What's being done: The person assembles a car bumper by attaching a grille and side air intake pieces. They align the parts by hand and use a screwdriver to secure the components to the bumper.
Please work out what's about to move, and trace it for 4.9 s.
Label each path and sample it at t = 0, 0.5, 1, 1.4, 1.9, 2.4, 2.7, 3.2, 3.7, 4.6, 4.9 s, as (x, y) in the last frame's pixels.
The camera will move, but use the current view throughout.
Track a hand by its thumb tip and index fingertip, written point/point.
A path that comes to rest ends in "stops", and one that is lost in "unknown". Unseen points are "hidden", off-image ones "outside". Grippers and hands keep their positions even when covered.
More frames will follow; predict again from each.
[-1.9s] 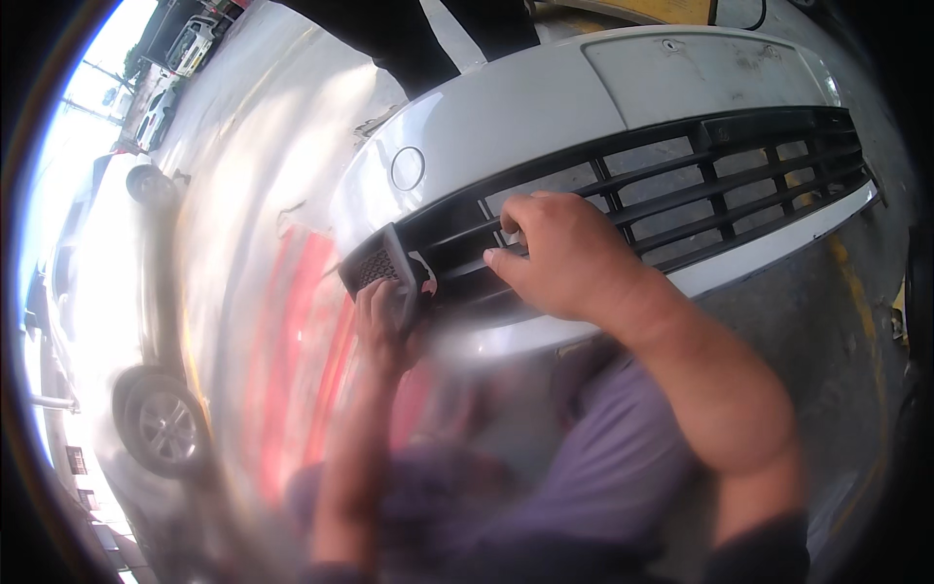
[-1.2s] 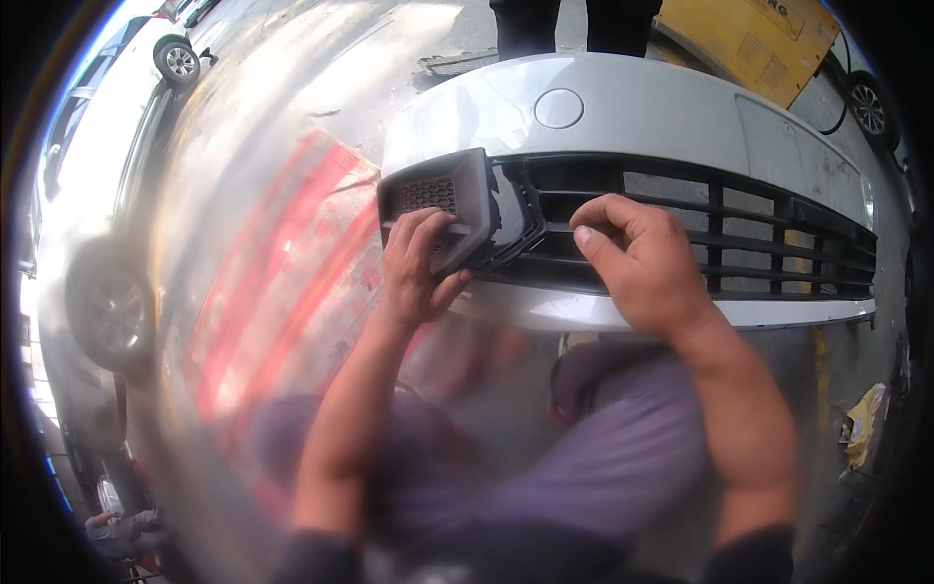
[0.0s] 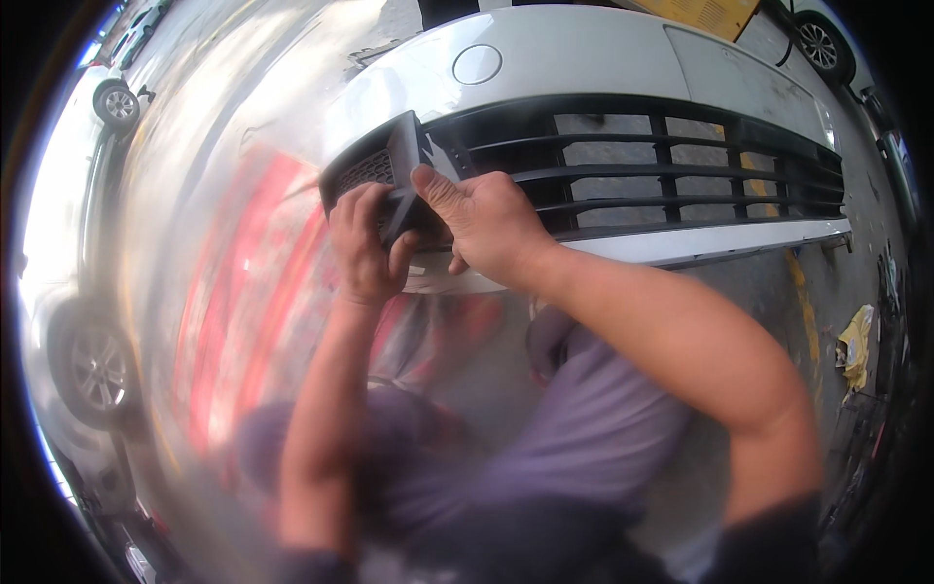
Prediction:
black honeycomb air intake cover: (375, 178) (364, 183) (366, 183) (349, 183) (388, 170) (403, 171) (388, 183) (368, 195) (368, 192) (379, 203) (379, 203)
left hand: (420, 229)/(385, 185) (392, 245)/(362, 195) (399, 244)/(367, 198) (382, 242)/(352, 196) (423, 224)/(399, 184) (432, 231)/(404, 183) (421, 249)/(389, 199) (412, 270)/(374, 213) (409, 279)/(370, 215) (323, 290)/(290, 243) (518, 307)/(488, 257)
right hand: (407, 167)/(440, 242) (378, 119)/(389, 165) (380, 130)/(387, 157) (349, 221)/(354, 233) (403, 212)/(445, 230) (578, 223)/(597, 209) (593, 224)/(606, 211) (614, 232)/(622, 208) (600, 227)/(611, 209) (626, 438)/(637, 438) (775, 350)/(785, 334)

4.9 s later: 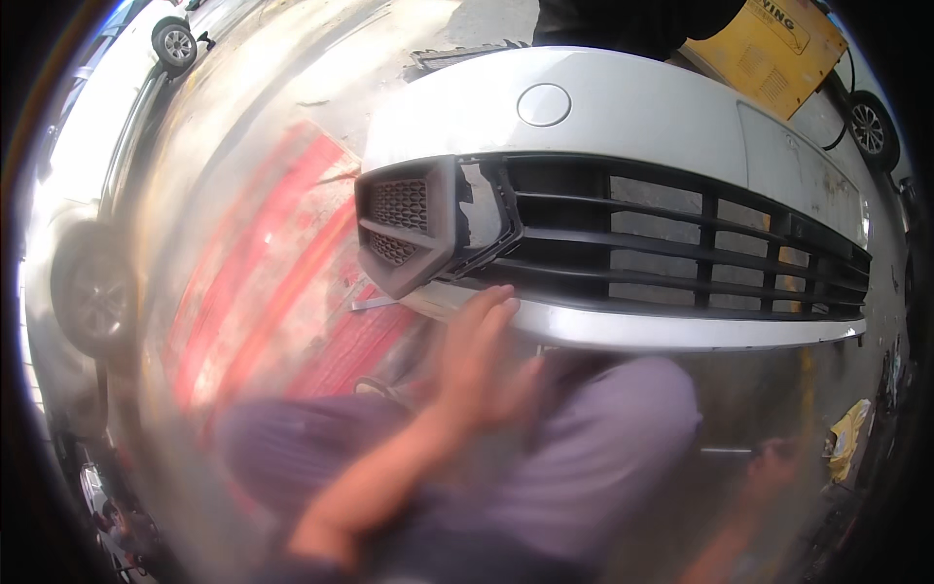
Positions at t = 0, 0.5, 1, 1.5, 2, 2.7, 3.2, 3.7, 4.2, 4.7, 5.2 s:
black honeycomb air intake cover: (406, 226) (417, 215) (413, 216) (401, 217) (412, 214) (410, 212) (414, 208) (423, 205) (410, 213) (414, 213) (404, 228)
black-handled screwdriver: (756, 453) (561, 204) (530, 216) (487, 244) (518, 223) (511, 237) (478, 251) hidden hidden hidden hidden
left hand: (528, 358)/(512, 302) (547, 215)/(488, 182) (558, 233)/(507, 191) (535, 256)/(510, 195) (533, 249)/(493, 198) (519, 211)/(499, 194) (546, 246)/(502, 198) (546, 242)/(526, 197) (566, 245)/(508, 189) (560, 238)/(514, 190) (559, 241)/(540, 192)
right hand: (766, 451)/(781, 437) (595, 228)/(579, 203) (545, 257)/(542, 245) (468, 307)/(473, 279) (521, 272)/(530, 250) (506, 296)/(513, 283) (437, 317)/(444, 290) (527, 243)/(534, 230) (490, 140)/(493, 138) (468, 122)/(471, 114) (320, 146)/(353, 150)

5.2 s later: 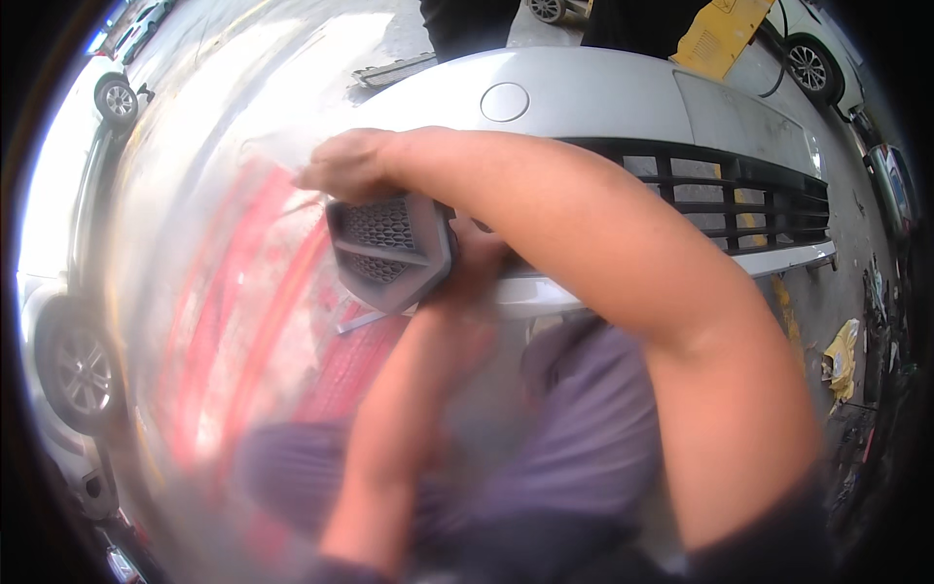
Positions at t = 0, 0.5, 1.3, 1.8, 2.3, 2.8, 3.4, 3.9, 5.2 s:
black honeycomb air intake cover: (388, 245) (378, 241) (392, 229) (402, 231) (386, 242) (411, 209) stops
black-handled screwdriver: hidden (622, 117) (549, 223) (498, 220) (747, 370) hidden hidden hidden hidden
left hand: (531, 225)/(503, 187) (497, 220)/(450, 198) (498, 330)/(440, 240) (490, 318)/(439, 257) (449, 363)/(421, 327) (456, 261)/(429, 208) (432, 268)/(414, 219) (431, 280)/(415, 227) (407, 277)/(418, 217)
right hand: (297, 182)/(324, 182) outside/(725, 7) (621, 139)/(568, 135) (479, 160)/(492, 173) (799, 367)/(787, 364) (656, 375)/(657, 375) (635, 388)/(641, 387) (642, 392)/(646, 380) (619, 424)/(621, 414)

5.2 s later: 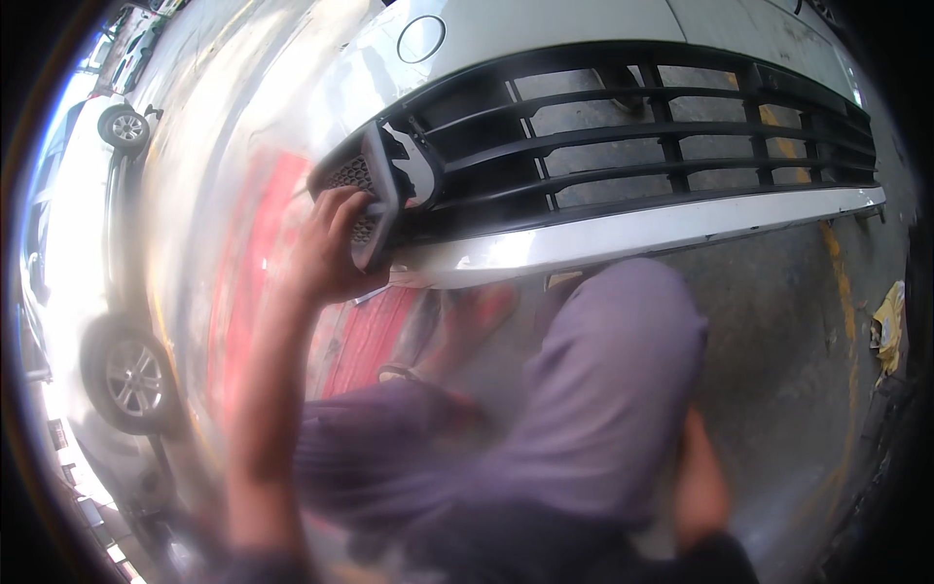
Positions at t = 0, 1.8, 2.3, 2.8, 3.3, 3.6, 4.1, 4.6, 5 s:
black honeycomb air intake cover: (359, 190) (319, 218) (325, 212) (305, 228) (365, 204) (358, 197) (331, 182) (307, 220) (322, 224)
left hand: (376, 256)/(368, 194) (363, 291)/(334, 242) (369, 279)/(347, 239) (337, 281)/(313, 240) (405, 272)/(374, 224) (405, 269)/(365, 220) (371, 262)/(338, 222) (374, 285)/(343, 252) (391, 279)/(359, 244)
right hand: (657, 384)/(660, 372) (340, 265)/(365, 246) (366, 249)/(401, 216) outside/(565, 32) (590, 25)/(578, 77) (486, 46)/(471, 88) (361, 209)/(372, 191) (344, 294)/(375, 261) (367, 270)/(407, 240)

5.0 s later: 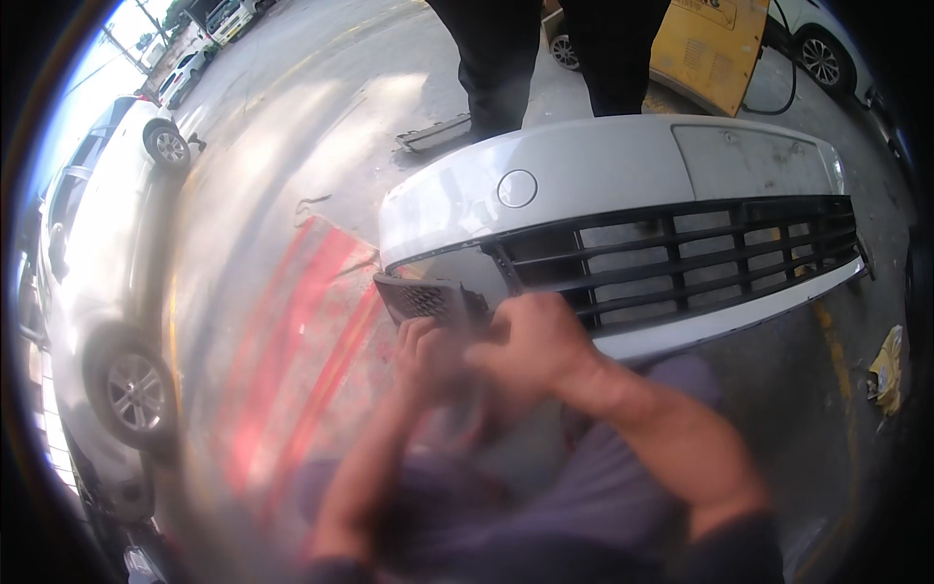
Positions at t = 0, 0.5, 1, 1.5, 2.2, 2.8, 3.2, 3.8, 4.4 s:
black honeycomb air intake cover: (430, 310) (418, 310) (435, 293) (443, 277) (443, 274) (440, 276) (451, 277) stops
left hand: (465, 360)/(451, 329) (455, 370)/(438, 338) (457, 350)/(446, 310) (469, 332)/(459, 295) (465, 331)/(454, 286) (461, 332)/(454, 286) (472, 328)/(462, 285) (444, 345)/(460, 277) (435, 339)/(450, 276)
right hand: (470, 352)/(497, 333) (445, 314)/(457, 325) (485, 260)/(501, 275) (540, 223)/(550, 245) (560, 200)/(562, 221) (564, 230)/(571, 242) (560, 238)/(567, 248) (555, 241)/(559, 246) (517, 312)/(524, 316)

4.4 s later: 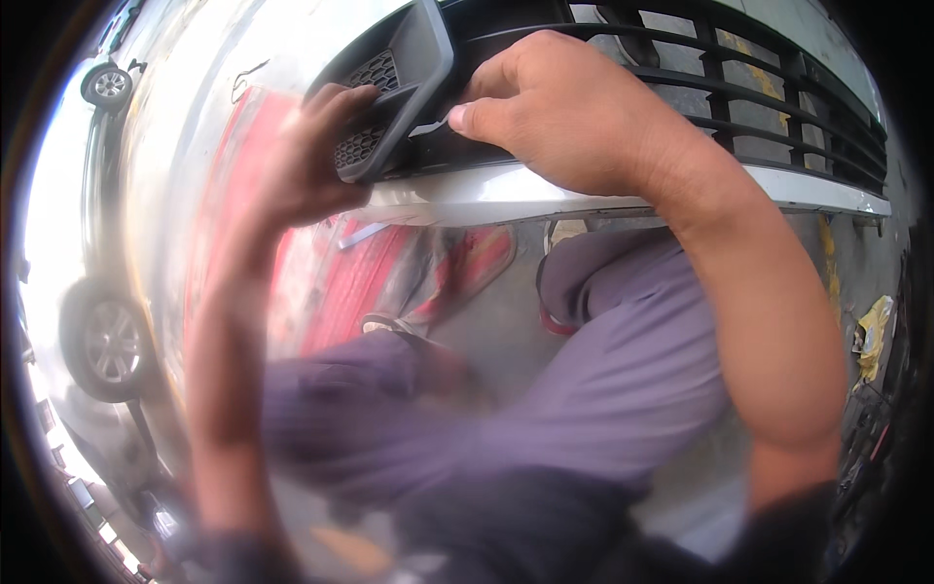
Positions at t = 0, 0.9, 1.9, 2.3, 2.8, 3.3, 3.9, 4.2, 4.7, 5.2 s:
black honeycomb air intake cover: (379, 91) (413, 88) (380, 93) (369, 95) (371, 101) (356, 118) (368, 132) (373, 121) (408, 107) (408, 107)
left hand: (361, 179)/(376, 90) (388, 168)/(402, 84) (413, 192)/(382, 94) (418, 188)/(374, 97) (419, 194)/(384, 100) (427, 179)/(385, 109) (431, 170)/(393, 114) (407, 123)/(397, 106) (360, 187)/(356, 199) (394, 166)/(442, 175)
right hand: (463, 114)/(480, 126) (392, 135)/(442, 166) (583, 122)/(594, 150) (572, 150)/(586, 159) (582, 123)/(593, 140) (683, 190)/(689, 176) (626, 227)/(638, 180) (630, 186)/(635, 161) (664, 137)/(666, 141) (392, 66)/(333, 57)

